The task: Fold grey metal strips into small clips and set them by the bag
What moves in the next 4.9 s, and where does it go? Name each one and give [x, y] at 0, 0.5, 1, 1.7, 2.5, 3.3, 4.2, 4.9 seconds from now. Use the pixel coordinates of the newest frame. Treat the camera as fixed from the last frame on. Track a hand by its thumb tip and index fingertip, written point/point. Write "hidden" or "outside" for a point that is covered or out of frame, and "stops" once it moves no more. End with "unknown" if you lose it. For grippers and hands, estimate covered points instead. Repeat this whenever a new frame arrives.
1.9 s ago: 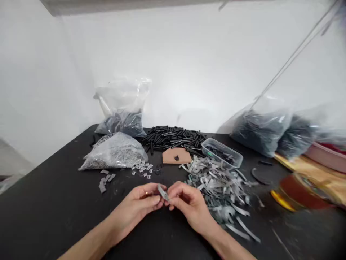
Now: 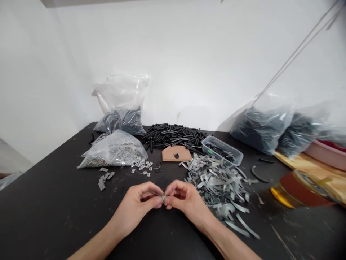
grey strip with small buckle: [163, 198] [162, 199] [162, 198] [164, 200] [163, 201] [163, 206] [162, 195] [145, 178]
left hand: [164, 198]/[163, 196] [161, 199]/[162, 200] [165, 200]/[165, 200] [165, 202]/[168, 201] [165, 200]/[168, 199] [164, 206]/[161, 208] [157, 187]/[157, 190] [145, 179]/[144, 182]
right hand: [164, 200]/[166, 196] [161, 202]/[165, 197] [165, 198]/[168, 195] [167, 206]/[172, 196] [166, 204]/[172, 195] [164, 206]/[165, 203] [167, 193]/[163, 196] [168, 189]/[166, 184]

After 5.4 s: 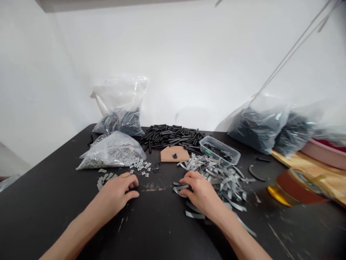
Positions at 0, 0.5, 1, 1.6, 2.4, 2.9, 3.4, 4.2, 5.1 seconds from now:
grey strip with small buckle: [128, 177] [113, 177] stops
grey strip: [180, 188] [173, 189] [164, 193] [159, 199] [160, 196] [161, 193] [160, 195] [162, 195] [163, 198]
left hand: [138, 189]/[137, 189] [137, 194]/[140, 193] [157, 199]/[154, 191] [160, 200]/[155, 194] [162, 200]/[160, 194] [160, 198]/[158, 190] [161, 199]/[159, 192] [160, 200]/[158, 182] [162, 198]/[164, 197]
right hand: [183, 189]/[180, 184] [175, 192]/[174, 196] [168, 193]/[166, 196] [159, 199]/[160, 198] [160, 196]/[161, 198] [167, 194]/[162, 194] [167, 198]/[160, 200] [167, 197]/[161, 198] [168, 195]/[160, 196]

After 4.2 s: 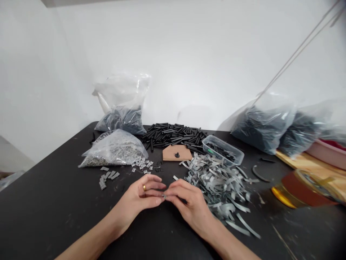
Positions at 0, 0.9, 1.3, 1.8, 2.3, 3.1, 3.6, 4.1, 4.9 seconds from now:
grey strip: [164, 195] [165, 198] [161, 197] [169, 201] [164, 204] [164, 208] [160, 200] [163, 194] [162, 200]
small grey buckle: [163, 197] [164, 198] [162, 198] [161, 198] [164, 204] [163, 208] [164, 204] [164, 200] [162, 201]
left hand: [162, 199]/[160, 181] [165, 197]/[166, 196] [162, 194]/[162, 193] [161, 196]/[163, 193] [164, 203]/[164, 202] [166, 207]/[163, 206] [158, 198]/[154, 196] [165, 199]/[165, 196] [163, 202]/[163, 196]
right hand: [170, 197]/[164, 198] [170, 195]/[163, 196] [169, 200]/[158, 194] [172, 208]/[166, 198] [167, 207]/[167, 203] [164, 210]/[167, 208] [166, 206]/[167, 209] [167, 201]/[166, 201] [165, 201]/[163, 197]

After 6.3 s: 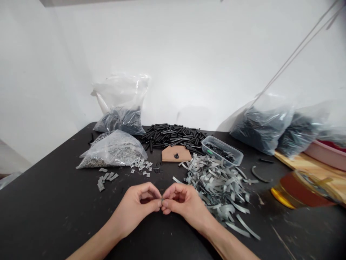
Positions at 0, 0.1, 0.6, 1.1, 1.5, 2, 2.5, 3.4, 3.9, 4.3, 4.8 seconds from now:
grey strip: [162, 201] [162, 202] [163, 199] [163, 199] [163, 202] [165, 203] [165, 211] [164, 207] [164, 206] [164, 206] [163, 200]
left hand: [164, 201]/[161, 201] [163, 201]/[161, 201] [166, 200]/[168, 200] [167, 201]/[168, 201] [167, 203]/[168, 203] [166, 204]/[164, 206] [164, 214]/[159, 213] [164, 207]/[160, 209] [164, 206]/[159, 209] [163, 205]/[157, 207] [161, 200]/[157, 205]
right hand: [163, 205]/[164, 200] [163, 205]/[164, 201] [166, 200]/[169, 196] [168, 200]/[174, 198] [167, 204]/[175, 198] [166, 206]/[176, 198] [166, 223]/[169, 201] [167, 216]/[170, 202] [166, 217]/[174, 203] [163, 215]/[174, 205] [165, 201]/[161, 193]

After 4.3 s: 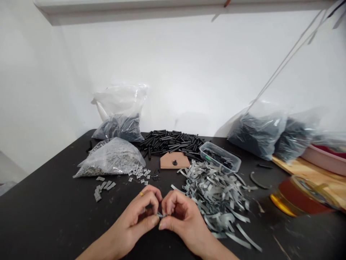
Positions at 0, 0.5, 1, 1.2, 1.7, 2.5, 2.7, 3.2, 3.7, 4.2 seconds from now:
grey strip: [161, 215] [159, 210] [161, 204] [161, 205] [137, 196] [105, 185] stops
grey strip: [176, 188] [176, 188] [176, 188] [176, 188] [176, 188] [178, 192] [174, 193] [165, 204] [164, 206] [165, 208]
small grey buckle: hidden hidden hidden hidden hidden hidden [153, 194] [158, 205] [157, 208] [158, 208]
left hand: [160, 214]/[154, 217] [158, 209]/[154, 215] [155, 199]/[156, 198] [158, 201]/[159, 202] [120, 180]/[121, 181] [149, 185]/[150, 184] [153, 192]/[154, 191] [158, 201]/[159, 199] [161, 206]/[163, 204] [159, 205]/[161, 203]
right hand: [159, 226]/[171, 215] [162, 210]/[158, 202] [164, 204]/[163, 207] [163, 206]/[162, 209] [179, 190]/[180, 194] [180, 191]/[179, 194] [175, 197]/[175, 197] [165, 206]/[166, 208] [163, 209]/[166, 209] [173, 203]/[164, 204]

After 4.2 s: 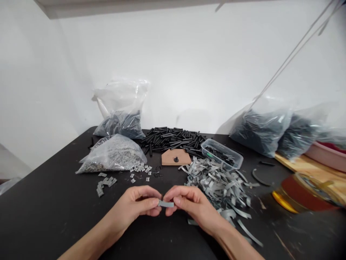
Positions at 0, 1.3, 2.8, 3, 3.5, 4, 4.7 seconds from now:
grey strip: [167, 204] [160, 207] [158, 199] [159, 200] [159, 209] [158, 202] [161, 202]
left hand: [161, 201]/[162, 200] [162, 202]/[163, 203] [157, 194]/[154, 188] [161, 203]/[159, 187] [163, 209]/[160, 201] [160, 201]/[157, 197] [162, 203]/[159, 201]
right hand: [174, 199]/[166, 200] [164, 201]/[165, 204] [162, 204]/[161, 203] [162, 206]/[165, 197] [163, 212]/[162, 208] [163, 208]/[163, 205] [162, 207]/[164, 198]

